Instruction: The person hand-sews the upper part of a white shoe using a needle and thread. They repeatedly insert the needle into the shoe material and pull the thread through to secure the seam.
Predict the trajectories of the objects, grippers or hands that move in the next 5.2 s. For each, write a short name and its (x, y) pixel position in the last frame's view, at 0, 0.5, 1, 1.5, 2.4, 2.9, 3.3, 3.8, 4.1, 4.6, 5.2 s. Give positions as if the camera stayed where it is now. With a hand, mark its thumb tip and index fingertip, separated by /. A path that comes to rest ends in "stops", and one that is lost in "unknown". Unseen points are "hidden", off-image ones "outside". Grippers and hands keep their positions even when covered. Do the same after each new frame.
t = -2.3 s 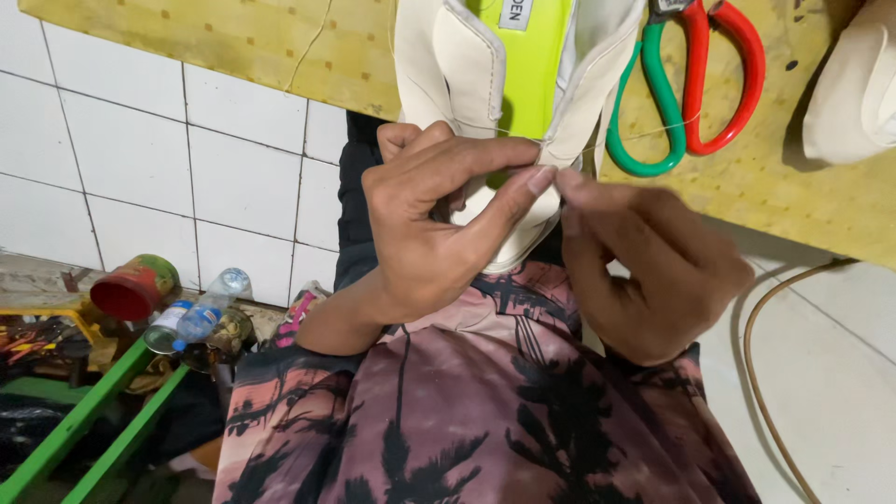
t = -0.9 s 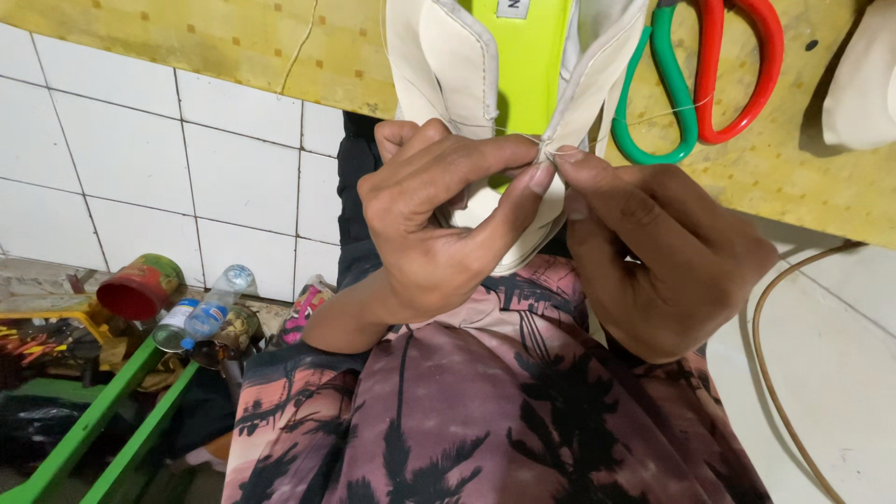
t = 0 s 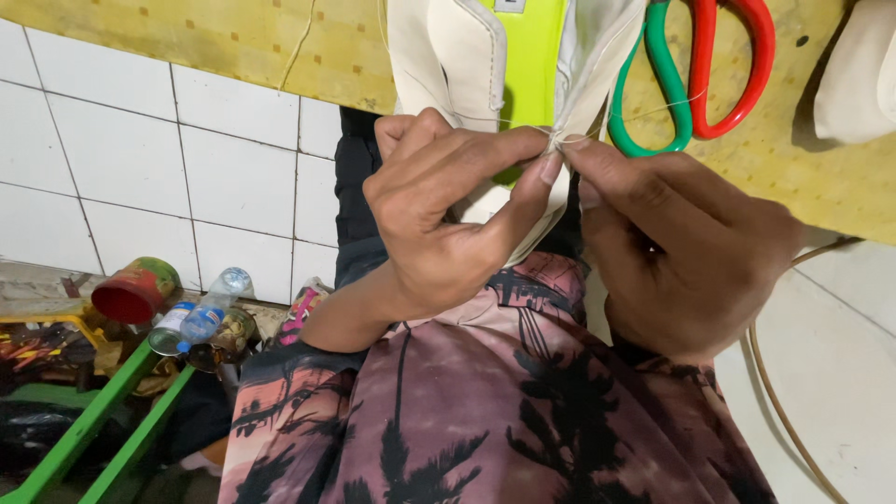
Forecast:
white shoe with lime insole: (515, 81) (524, 77) (515, 77) (513, 71) (528, 65) (518, 75) (512, 75) (538, 65) (545, 62) (540, 59) (566, 83)
sewing needle with white thread: (560, 141) (588, 128) (574, 123) (563, 123) (592, 138) (590, 140) (597, 144) (635, 166) (612, 154) (611, 126) (629, 153)
left hand: (554, 149)/(550, 144) (576, 132)/(575, 138) (536, 130)/(551, 161) (540, 124)/(545, 167) (534, 197)/(524, 213) (551, 145)/(568, 135) (520, 165)/(556, 146) (553, 132)/(566, 133) (591, 117)/(573, 128) (576, 111)/(567, 126) (496, 152)/(520, 204)
right hand: (602, 167)/(579, 153) (650, 158)/(607, 207) (621, 124)/(576, 126) (619, 115)/(571, 106) (618, 126)/(606, 140) (608, 133)/(609, 139) (627, 136)/(616, 158) (683, 188)/(658, 180) (562, 233)/(625, 174) (585, 203)/(596, 132) (663, 167)/(674, 144)

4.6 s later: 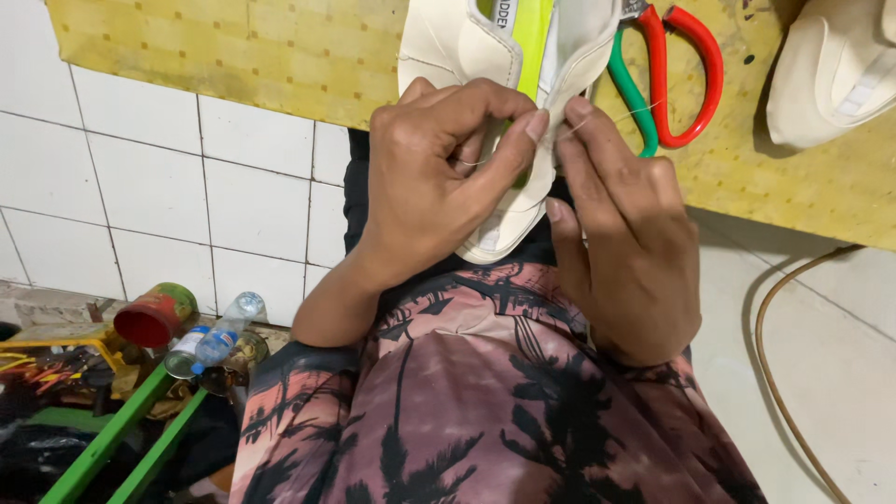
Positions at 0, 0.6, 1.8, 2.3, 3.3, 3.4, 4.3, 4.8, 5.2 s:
white shoe with lime insole: (507, 77) (513, 88) (516, 84) (513, 90) (511, 108) (511, 108) (499, 117) (517, 92) (518, 85)
sewing needle with white thread: (571, 130) (583, 150) (544, 162) (543, 164) (562, 151) (564, 153) (556, 161) (570, 175) (561, 169)
left hand: (538, 117)/(533, 132) (457, 141)/(489, 192) (537, 143)/(537, 137) (542, 148)/(539, 143) (468, 129)/(457, 163) (443, 118)/(406, 96) (476, 193)/(469, 190) (552, 166)/(546, 168) (541, 155)/(540, 154)
right hand: (555, 199)/(561, 137) (623, 166)/(632, 146) (552, 169)/(547, 180) (551, 169)/(546, 182) (721, 404)/(701, 421) (734, 493)/(627, 498) (607, 471)/outside (541, 297)/(550, 285) (604, 240)/(577, 200)

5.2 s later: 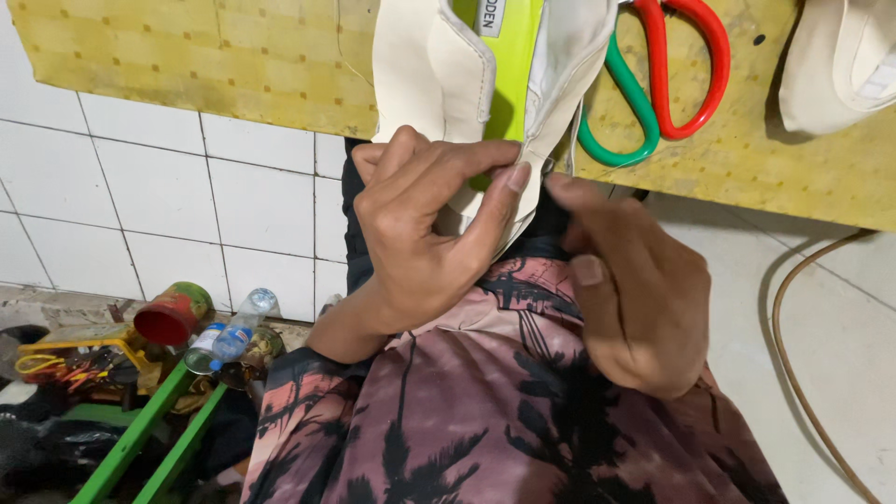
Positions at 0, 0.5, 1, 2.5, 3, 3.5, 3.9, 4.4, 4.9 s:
sewing needle with white thread: (546, 171) (535, 156) (536, 154) (539, 153) (542, 152) (537, 153) (532, 151) (557, 169) (554, 162)
left hand: (521, 160)/(520, 158) (524, 155)/(524, 156) (524, 154)/(524, 157) (524, 158)/(530, 161) (531, 155)/(530, 163) (514, 160)/(517, 195) (511, 159)/(514, 191) (528, 161)/(512, 149) (523, 155)/(527, 158)
right hand: (593, 245)/(564, 202) (550, 172)/(550, 165) (551, 172)/(552, 162) (570, 170)/(549, 162) (572, 171)/(551, 159) (571, 152)/(541, 146) (567, 147)/(536, 145) (574, 158)/(576, 167) (566, 165)/(567, 167)

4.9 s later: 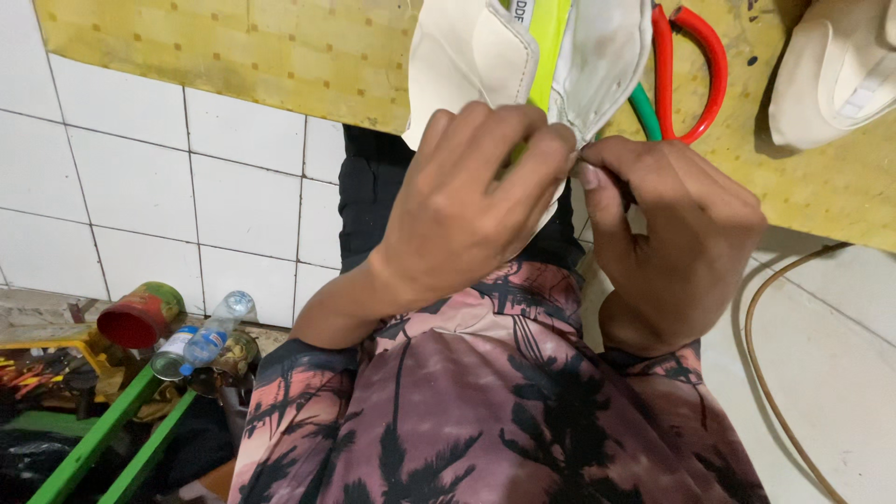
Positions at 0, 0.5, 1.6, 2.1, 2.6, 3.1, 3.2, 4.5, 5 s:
white shoe with lime insole: (529, 81) (531, 87) (560, 75) (568, 82) (559, 79) (552, 80) (552, 82) (550, 81) (536, 84)
sewing needle with white thread: (577, 154) (569, 157) (589, 147) (666, 167) (573, 187) (562, 183) (560, 180) (594, 172) (574, 168)
left hand: (559, 139)/(560, 144) (553, 157)/(560, 147) (580, 139)/(565, 146) (464, 156)/(477, 201) (567, 155)/(566, 147) (577, 137)/(557, 154) (565, 146)/(560, 147) (546, 153)/(538, 136) (559, 175)/(547, 169)
right hand: (592, 155)/(588, 160) (586, 155)/(583, 162) (568, 214)/(581, 165) (752, 174)/(734, 174) (569, 198)/(568, 193) (577, 191)/(559, 187) (572, 193)/(558, 186) (625, 180)/(631, 156) (608, 228)/(597, 186)

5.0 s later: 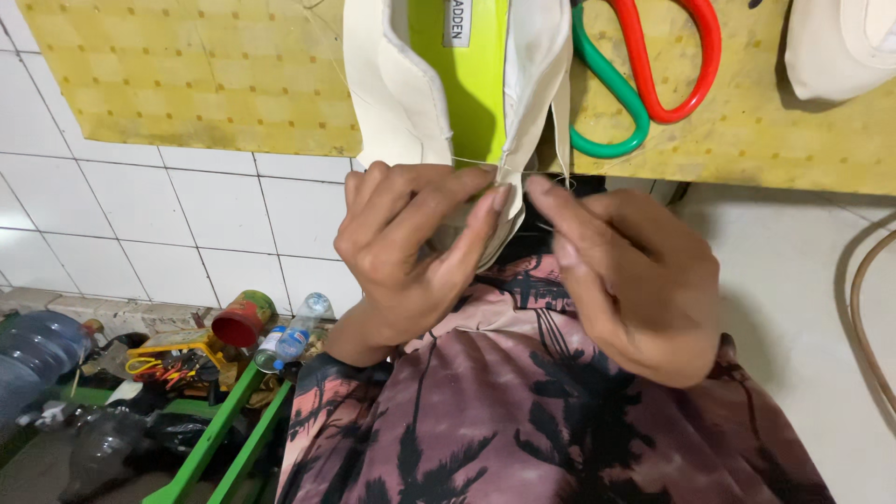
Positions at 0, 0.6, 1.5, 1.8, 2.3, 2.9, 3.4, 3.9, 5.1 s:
white shoe with lime insole: (459, 98) (460, 99) (463, 100) (463, 100) (463, 102) (455, 101) (450, 90) (435, 84) (452, 74)
sewing needle with white thread: (524, 174) (509, 167) (511, 168) (513, 168) (520, 167) (498, 162) (496, 161) (501, 168) (508, 154)
left hand: (502, 186)/(490, 181) (497, 171)/(495, 168) (500, 170)/(503, 175) (503, 172)/(503, 176) (501, 171)/(509, 179) (494, 171)/(496, 184) (476, 171)/(487, 180) (479, 186)/(478, 185) (485, 183)/(471, 158)
right hand: (574, 231)/(546, 192) (532, 187)/(526, 172) (535, 188)/(529, 170) (540, 183)/(531, 170) (574, 184)/(531, 173) (555, 171)/(503, 167) (520, 153)/(502, 156) (518, 171)/(532, 145) (525, 158)/(527, 145)

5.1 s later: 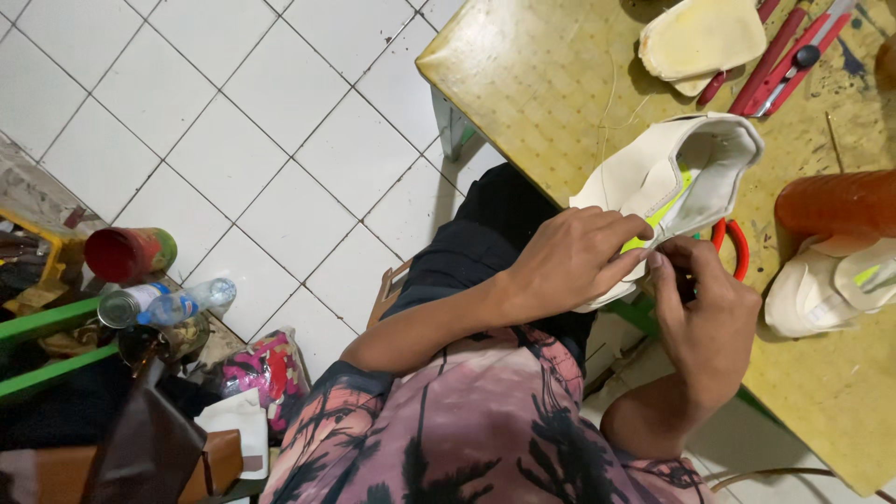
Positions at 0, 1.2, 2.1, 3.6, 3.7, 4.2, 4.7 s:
white shoe with lime insole: (665, 196) (669, 190) (665, 199) (667, 202) (674, 201) (707, 204) (697, 206)
sewing needle with white thread: (650, 252) (670, 253) (665, 254) (672, 257) (684, 266) (701, 264) (670, 272)
left hand: (645, 254)/(642, 238) (672, 252)/(660, 256) (647, 256)/(663, 248) (635, 246)/(652, 248) (637, 242)/(649, 251) (673, 219)/(674, 242) (707, 251)/(670, 251)
right hand: (660, 258)/(665, 253) (664, 260)/(669, 253) (670, 258)/(668, 255) (644, 301)/(676, 261) (677, 311)/(722, 280) (692, 286)/(706, 272) (674, 280)/(668, 281)

